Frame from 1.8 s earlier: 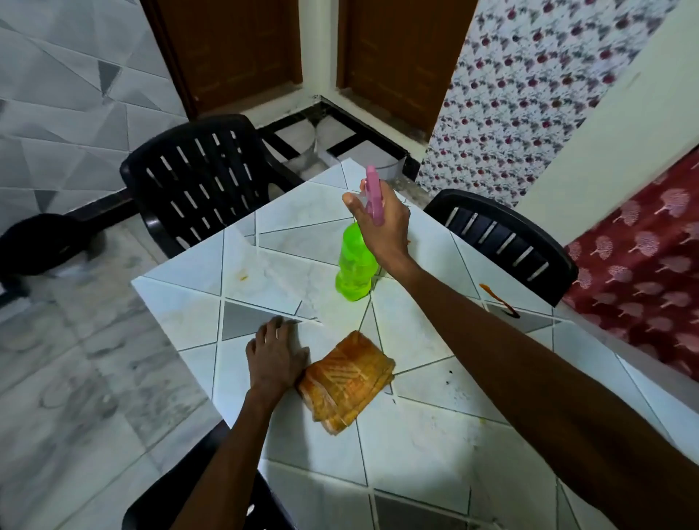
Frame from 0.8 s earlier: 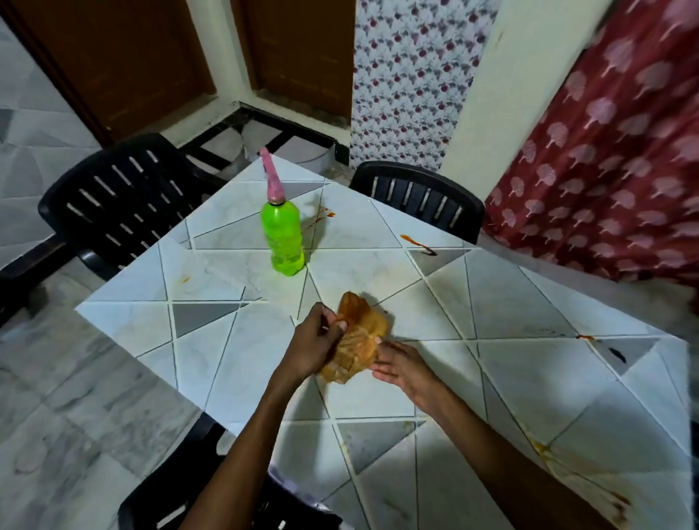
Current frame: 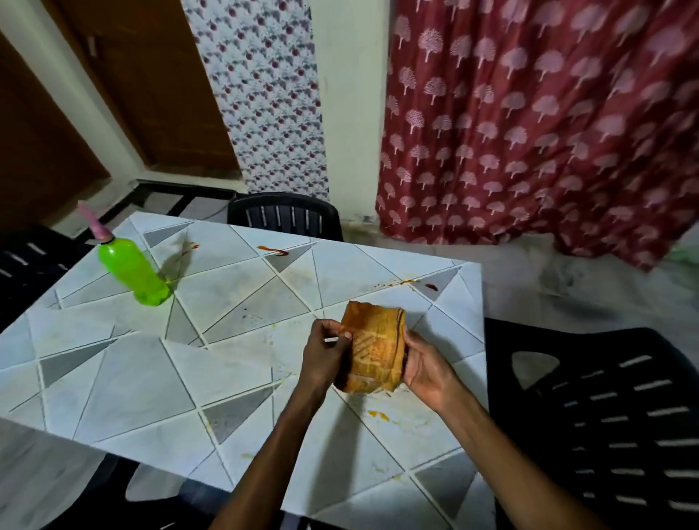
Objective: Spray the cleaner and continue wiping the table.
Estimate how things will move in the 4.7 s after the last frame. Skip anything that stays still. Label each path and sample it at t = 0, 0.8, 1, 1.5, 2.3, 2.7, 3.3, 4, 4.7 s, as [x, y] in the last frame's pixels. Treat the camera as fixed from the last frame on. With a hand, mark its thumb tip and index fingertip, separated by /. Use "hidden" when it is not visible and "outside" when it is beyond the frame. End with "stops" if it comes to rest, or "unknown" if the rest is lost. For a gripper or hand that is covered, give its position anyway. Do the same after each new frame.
orange patterned cloth: [372, 348] [396, 353] [389, 341] [391, 322] [392, 319] [390, 320] [401, 337] [406, 335] [411, 339]
left hand: [348, 335]/[343, 331] [400, 314]/[408, 325] [385, 306]/[398, 320] [361, 284]/[376, 301] [385, 270]/[387, 294] [351, 306]/[379, 329] [367, 314]/[372, 313] [388, 322]/[367, 301] [374, 319]/[374, 308]
right hand: [402, 326]/[381, 327] [401, 315]/[397, 317] [402, 299]/[396, 319] [423, 325]/[415, 318] [398, 307]/[394, 314] [407, 290]/[396, 288] [422, 315]/[414, 314] [426, 315]/[416, 312] [422, 336]/[430, 323]

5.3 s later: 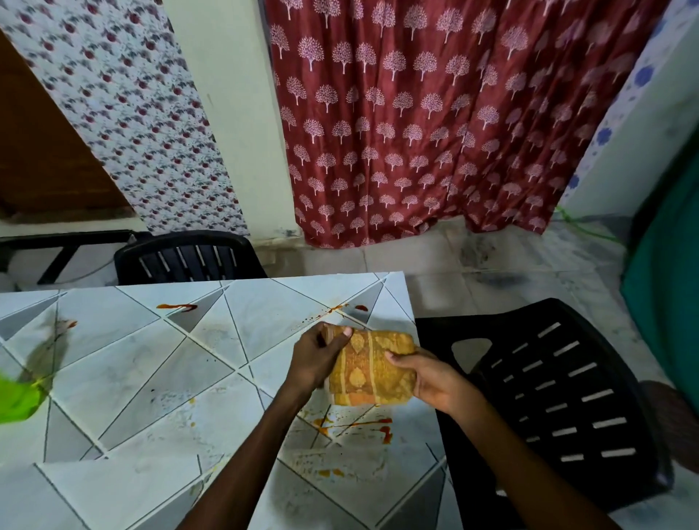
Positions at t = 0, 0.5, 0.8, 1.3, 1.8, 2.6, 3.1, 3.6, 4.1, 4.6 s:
orange patterned cloth: [370, 368] [396, 265] [385, 292] [386, 286] [400, 321] [377, 285] [395, 300] [382, 346] [342, 321] [342, 289]
left hand: [348, 330]/[341, 340] [347, 322]/[330, 311] [336, 318]/[320, 306] [333, 328]/[317, 307] [333, 328]/[318, 306] [327, 328]/[317, 307] [325, 328]/[318, 306] [324, 326]/[318, 307] [314, 320]/[314, 309] [251, 333]/[250, 334]
right hand: [382, 360]/[376, 354] [402, 285]/[399, 266] [385, 298]/[389, 300] [367, 285]/[376, 271] [387, 320]/[390, 296] [360, 281]/[366, 266] [382, 298]/[389, 277] [368, 351]/[365, 322] [328, 322]/[326, 302] [326, 287]/[334, 273]

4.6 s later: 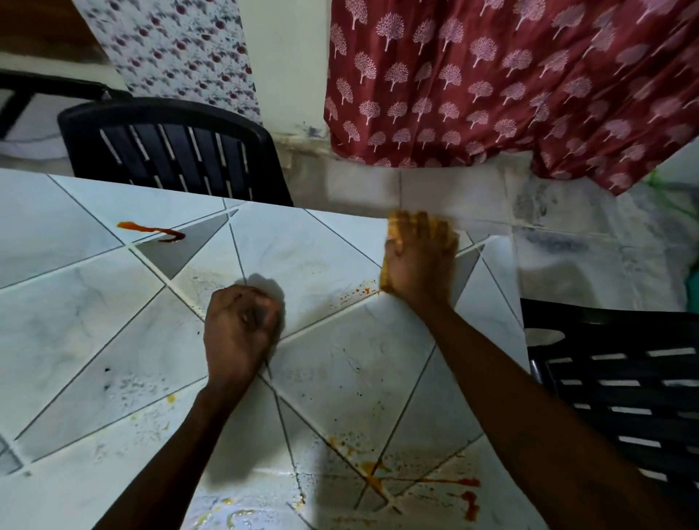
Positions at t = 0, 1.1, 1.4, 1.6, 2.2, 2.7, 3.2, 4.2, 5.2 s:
orange patterned cloth: [418, 251] [397, 343] [337, 256] [303, 353] [248, 288] [242, 229] [248, 244] [246, 380] [164, 272]
left hand: [275, 308]/[273, 308] [268, 316]/[262, 287] [248, 315]/[242, 296] [214, 319]/[209, 302] [158, 322]/[176, 305] [139, 325]/[158, 306] [96, 331]/[108, 310] [97, 346]/[108, 314] [20, 421]/[50, 366]
right hand: [396, 244]/[408, 221] [375, 346]/[376, 303] [311, 255]/[318, 222] [275, 365]/[258, 323] [212, 294]/[207, 254] [206, 224]/[225, 192] [219, 243]/[222, 211] [226, 398]/[198, 361] [135, 277]/[132, 246]

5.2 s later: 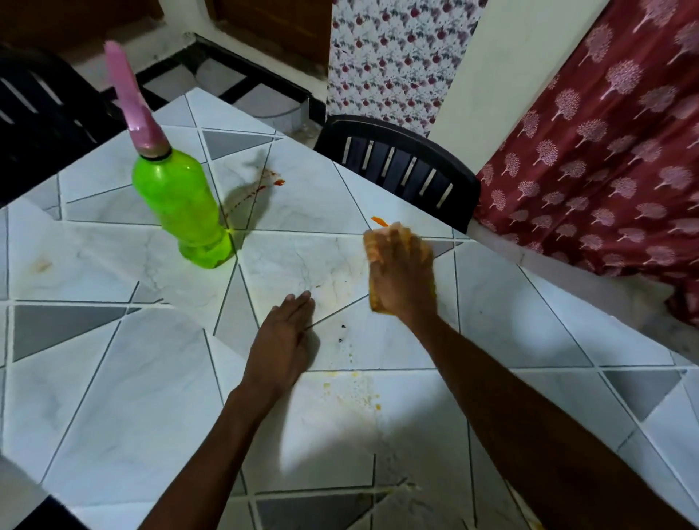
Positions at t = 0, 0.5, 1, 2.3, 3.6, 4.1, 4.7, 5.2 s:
orange patterned cloth: [400, 269] [424, 307] [408, 367] [456, 348] [574, 458] outside outside outside
left hand: [302, 337]/[311, 304] [289, 327]/[307, 299] [291, 334]/[308, 302] [406, 333]/[392, 325] [531, 422]/[521, 388] [578, 490]/[531, 399] [557, 478]/[532, 401] outside/[566, 467]
right hand: [380, 264]/[382, 238] [404, 306]/[401, 270] [389, 365]/[383, 329] [434, 343]/[433, 310] [549, 441]/[559, 401] outside outside outside/[692, 507]

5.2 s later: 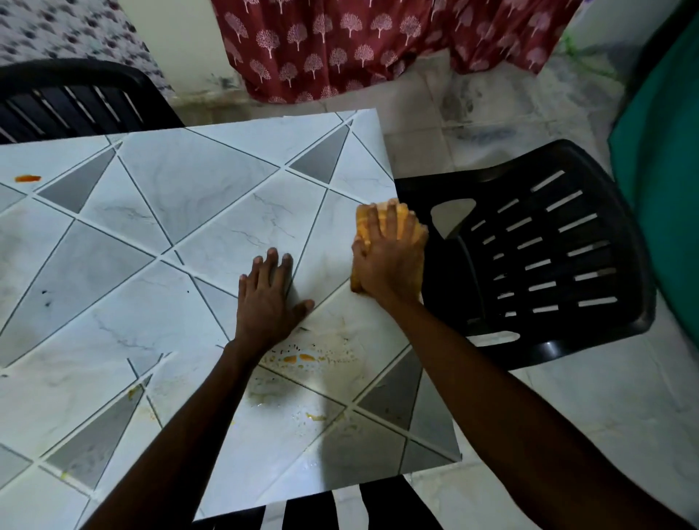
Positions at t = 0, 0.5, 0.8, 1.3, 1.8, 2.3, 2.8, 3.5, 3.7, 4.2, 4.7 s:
orange patterned cloth: [388, 247] [432, 389] [398, 249] [434, 421] [400, 392] [378, 303] [398, 386] [434, 379] [390, 376] [406, 344] [379, 430]
left hand: [311, 302]/[284, 256] [314, 305]/[286, 259] [312, 302]/[285, 256] [311, 304]/[283, 258] [312, 314]/[289, 279] [284, 365]/[271, 324] [262, 382]/[260, 339] [280, 392]/[263, 360] [282, 392]/[265, 361] [254, 401]/[248, 367] [219, 433]/[201, 397]
right hand: [362, 244]/[377, 215] [410, 380]/[418, 339] [376, 247]/[387, 218] [409, 411]/[418, 370] [375, 389]/[379, 344] [350, 307]/[356, 272] [378, 391]/[369, 351] [413, 375]/[413, 336] [364, 376]/[359, 339] [379, 348]/[381, 309] [363, 441]/[333, 409]

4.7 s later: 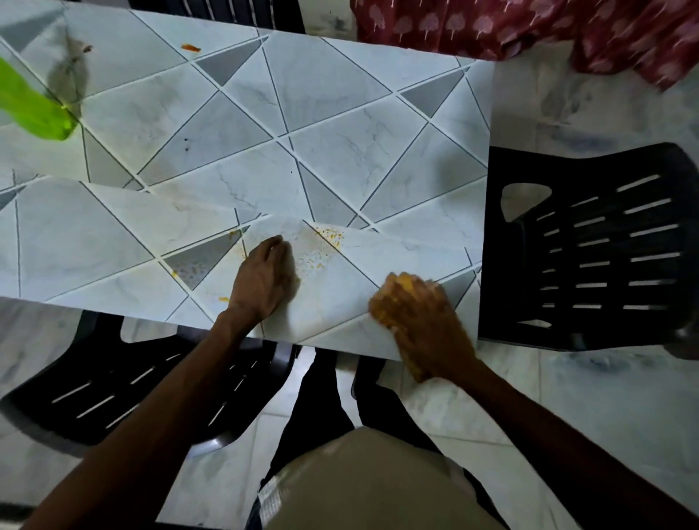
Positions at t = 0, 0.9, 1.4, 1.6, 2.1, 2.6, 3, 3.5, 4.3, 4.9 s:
orange patterned cloth: [415, 322] [392, 219] [330, 289] [367, 215] [299, 271] [247, 221] [288, 198] [257, 269] [294, 313] [265, 324]
left hand: [290, 282]/[280, 255] [261, 268]/[255, 238] [237, 271]/[226, 243] [234, 273]/[226, 245] [200, 261]/[198, 244] [179, 264]/[181, 247] [166, 260]/[172, 244] [150, 277]/[160, 250] [150, 276]/[167, 262] [127, 271]/[141, 257]
right hand: [398, 328]/[383, 293] [369, 213]/[379, 187] [315, 296]/[302, 268] [347, 210]/[358, 183] [287, 275]/[276, 247] [226, 231]/[217, 206] [269, 198]/[269, 170] [248, 274]/[229, 252] [273, 310]/[280, 282] [253, 318]/[255, 289]

